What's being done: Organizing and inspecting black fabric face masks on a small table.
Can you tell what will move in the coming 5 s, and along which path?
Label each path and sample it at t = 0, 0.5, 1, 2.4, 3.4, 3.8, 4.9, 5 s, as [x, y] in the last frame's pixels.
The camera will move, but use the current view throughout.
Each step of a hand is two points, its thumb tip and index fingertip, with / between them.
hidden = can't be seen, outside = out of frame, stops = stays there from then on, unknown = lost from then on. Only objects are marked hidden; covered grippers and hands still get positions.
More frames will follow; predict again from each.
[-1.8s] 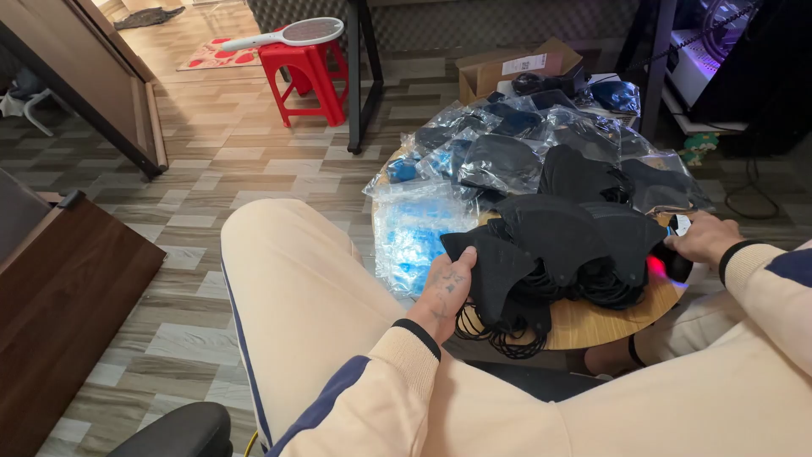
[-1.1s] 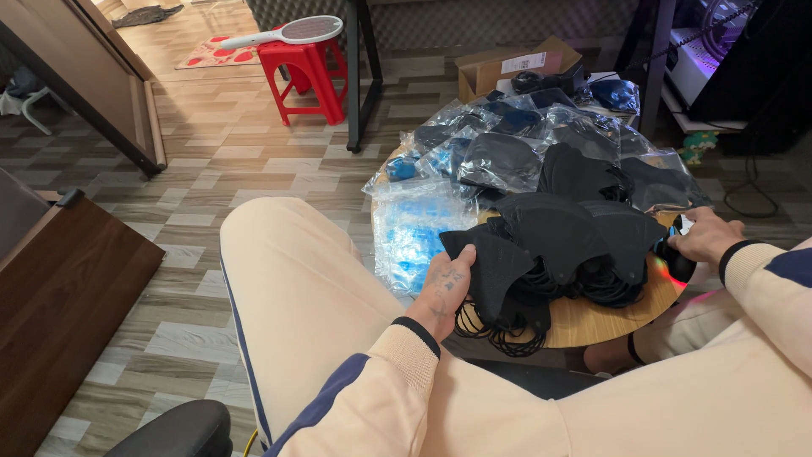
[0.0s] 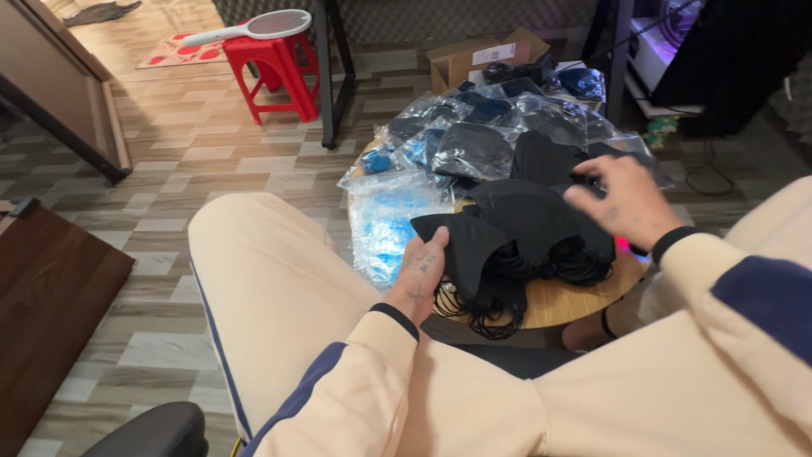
stack of black face masks: [464, 251] [469, 250] [470, 248] [501, 255] [488, 257] [483, 254] stops
black fabric face mask: [587, 228] [590, 226] [572, 210] [510, 239] [491, 250] [486, 250] stops
left hand: [442, 225]/[454, 232] [448, 225]/[434, 233] [449, 231]/[435, 236] [466, 196]/[486, 187] [474, 231]/[451, 243] [472, 229]/[453, 241] [464, 232]/[446, 242] [463, 230]/[444, 240]
right hand: [568, 193]/[576, 172] [559, 232]/[565, 199] [604, 184]/[602, 176] [536, 225]/[516, 226] [556, 229]/[549, 223] [566, 226]/[566, 212] [576, 207]/[576, 199] [585, 199]/[586, 192]

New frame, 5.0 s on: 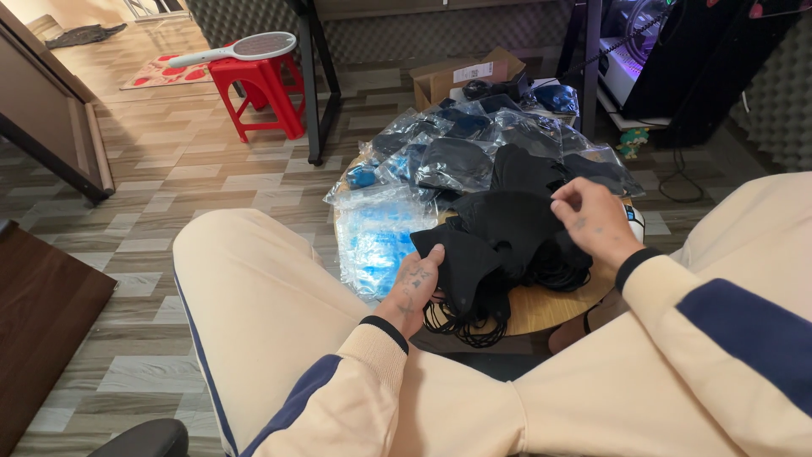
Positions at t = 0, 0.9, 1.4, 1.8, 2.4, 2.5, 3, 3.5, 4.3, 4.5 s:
stack of black face masks: [459, 261] [466, 266] [476, 271] [480, 261] [480, 265] [480, 264] [461, 261] stops
black fabric face mask: [518, 222] [486, 254] [484, 260] [486, 251] [485, 256] [485, 259] [464, 257] stops
left hand: [441, 241]/[424, 252] [473, 234]/[470, 240] [470, 227]/[463, 248] [447, 207]/[465, 199] [456, 208]/[480, 210] [483, 230]/[486, 237] [439, 239]/[429, 252] [439, 236]/[425, 248] [431, 242]/[419, 253] [430, 244]/[416, 255]
right hand: [555, 208]/[556, 201] [511, 242]/[515, 239] [508, 242]/[509, 235] [513, 237]/[499, 247] [509, 241]/[495, 250] [508, 243]/[495, 250] [521, 254]/[516, 251] [517, 246]/[515, 238] [533, 216]/[540, 200] [539, 206]/[543, 199]

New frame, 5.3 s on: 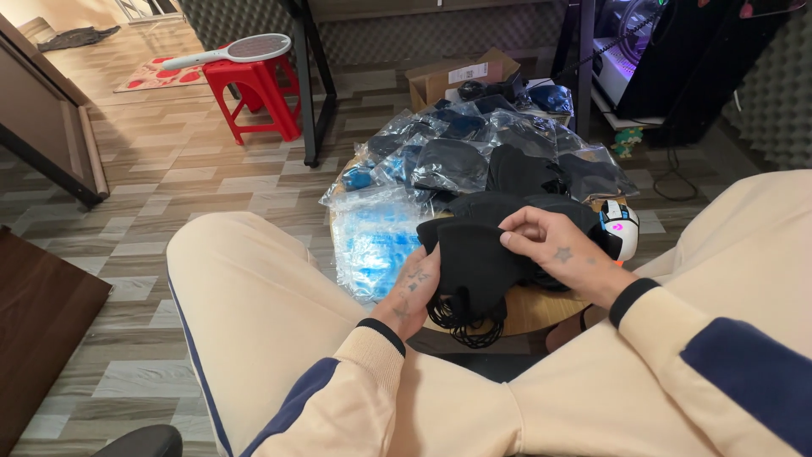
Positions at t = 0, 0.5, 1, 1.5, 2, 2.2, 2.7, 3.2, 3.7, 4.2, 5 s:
stack of black face masks: [457, 267] [466, 270] [475, 269] [476, 264] [477, 266] [477, 269] [461, 264] [458, 261] [458, 259] [450, 252] [462, 268]
black fabric face mask: [480, 258] [483, 261] [482, 261] [483, 256] [482, 259] [482, 263] [464, 261] [460, 257] [460, 257] [451, 249] hidden
black fabric face mask: hidden hidden hidden hidden hidden hidden [495, 215] [495, 215] [500, 220] [521, 224] [482, 255]
left hand: [455, 223]/[447, 237] [471, 236]/[470, 245] [475, 216]/[458, 240] [443, 207]/[467, 199] [475, 218]/[476, 227] [481, 234]/[457, 247] [434, 240]/[427, 252] [430, 240]/[416, 253] [431, 240]/[415, 253] [424, 232]/[410, 244] [462, 223]/[465, 240]
right hand: [505, 240]/[499, 231] [500, 244]/[504, 243] [498, 237]/[501, 230] [504, 234]/[488, 245] [503, 239]/[493, 249] [498, 243]/[491, 248] [520, 238]/[517, 244] [507, 253]/[506, 245] [523, 230]/[523, 222] [561, 202]/[559, 193] [499, 244]/[503, 235]

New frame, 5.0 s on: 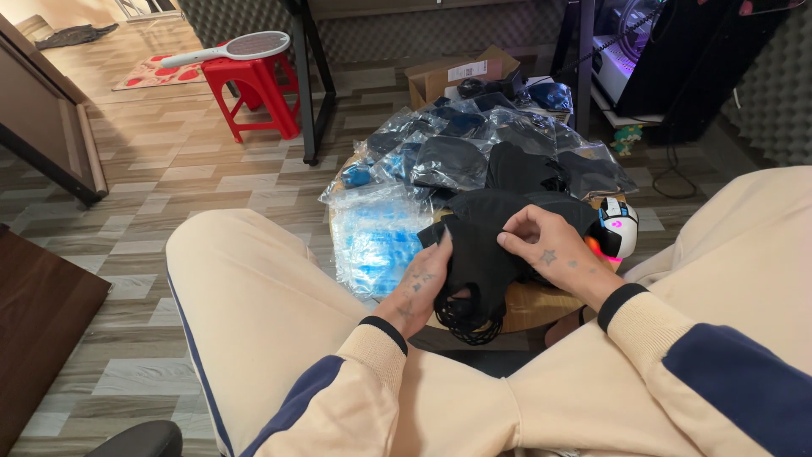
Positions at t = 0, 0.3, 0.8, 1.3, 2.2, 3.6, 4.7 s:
stack of black face masks: [462, 264] [473, 264] [473, 259] [475, 259] [461, 253] [448, 247] [473, 263]
black fabric face mask: [482, 251] [480, 254] [480, 250] [480, 250] [464, 250] [447, 245] hidden
black fabric face mask: hidden hidden hidden hidden [499, 209] [509, 235] [481, 254]
left hand: [462, 220]/[465, 237] [468, 222]/[460, 240] [434, 199]/[459, 192] [434, 200]/[467, 197] [429, 243]/[421, 254] [423, 235]/[415, 246] [470, 218]/[449, 240]
right hand: [499, 241]/[503, 232] [503, 235]/[505, 227] [504, 230]/[491, 244] [502, 230]/[489, 241] [517, 229]/[523, 217] [534, 218]/[527, 210] [503, 235]/[505, 229]

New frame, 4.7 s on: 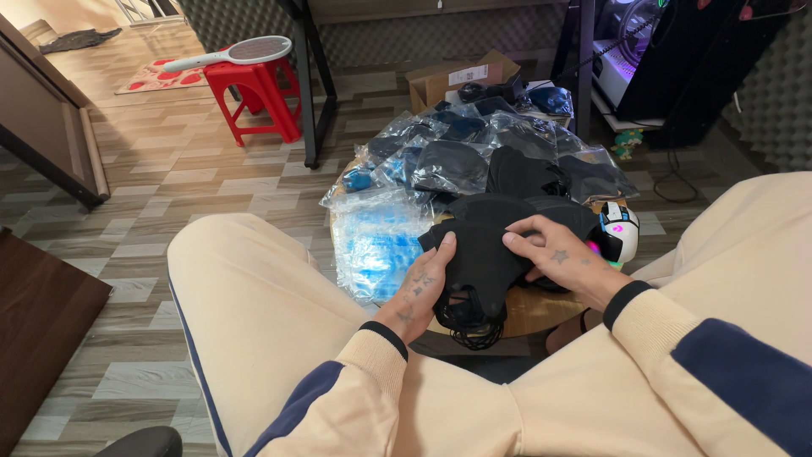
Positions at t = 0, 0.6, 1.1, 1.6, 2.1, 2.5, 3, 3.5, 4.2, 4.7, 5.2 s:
stack of black face masks: [475, 267] [475, 263] [477, 264] [471, 258] [467, 257] [465, 257] [453, 251] [465, 266] [475, 264] stops
black fabric face mask: [482, 258] [482, 254] [483, 257] [473, 255] [470, 254] [468, 254] [452, 247] hidden hidden hidden hidden
black fabric face mask: hidden hidden hidden [494, 212] [494, 212] [501, 220] [513, 232] [483, 259] stops
left hand: [472, 222]/[451, 243] [440, 203]/[462, 196] [481, 227]/[473, 235] [447, 244]/[425, 256] [449, 239]/[434, 248] [447, 240]/[429, 251] [427, 242]/[415, 252] [469, 238]/[458, 248] [470, 218]/[451, 240] [440, 206]/[467, 199] [472, 234]/[461, 249]
right hand: [505, 239]/[506, 233] [502, 234]/[490, 249] [498, 230]/[488, 244] [514, 231]/[517, 220] [517, 239]/[532, 203] [530, 214]/[534, 203] [545, 210]/[541, 205] [504, 245]/[509, 239] [502, 238]/[498, 237] [503, 235]/[491, 254] [496, 237]/[492, 248]

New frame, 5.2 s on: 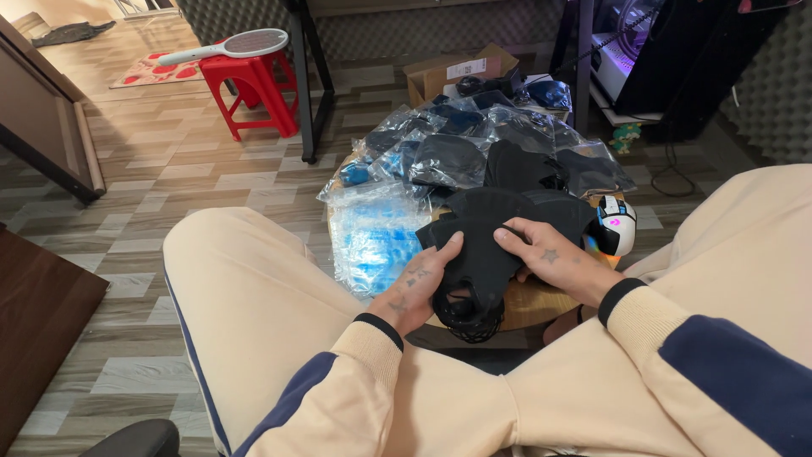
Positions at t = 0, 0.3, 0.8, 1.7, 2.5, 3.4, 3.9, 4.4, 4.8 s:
stack of black face masks: [473, 260] [466, 256] [462, 255] [458, 254] [457, 261] [471, 260] [471, 258] [472, 260] [467, 254]
black fabric face mask: [480, 254] [469, 253] [464, 251] [459, 251] hidden hidden hidden hidden hidden
black fabric face mask: hidden [488, 206] [488, 206] [512, 212] [477, 247] [478, 253] [478, 250] [477, 255] [469, 250]
left hand: [470, 228]/[459, 243] [448, 226]/[429, 243] [440, 227]/[424, 243] [436, 231]/[417, 247] [449, 221]/[441, 235] [465, 212]/[447, 235] [444, 199]/[469, 195] [452, 239]/[438, 253] [445, 231]/[430, 246]
right hand: [494, 231]/[490, 243] [508, 220]/[507, 224] [510, 238]/[525, 202] [544, 193]/[540, 186] [504, 235]/[506, 225] [494, 233]/[490, 237] [492, 233]/[480, 245] [493, 232]/[492, 240] [512, 227]/[527, 208]

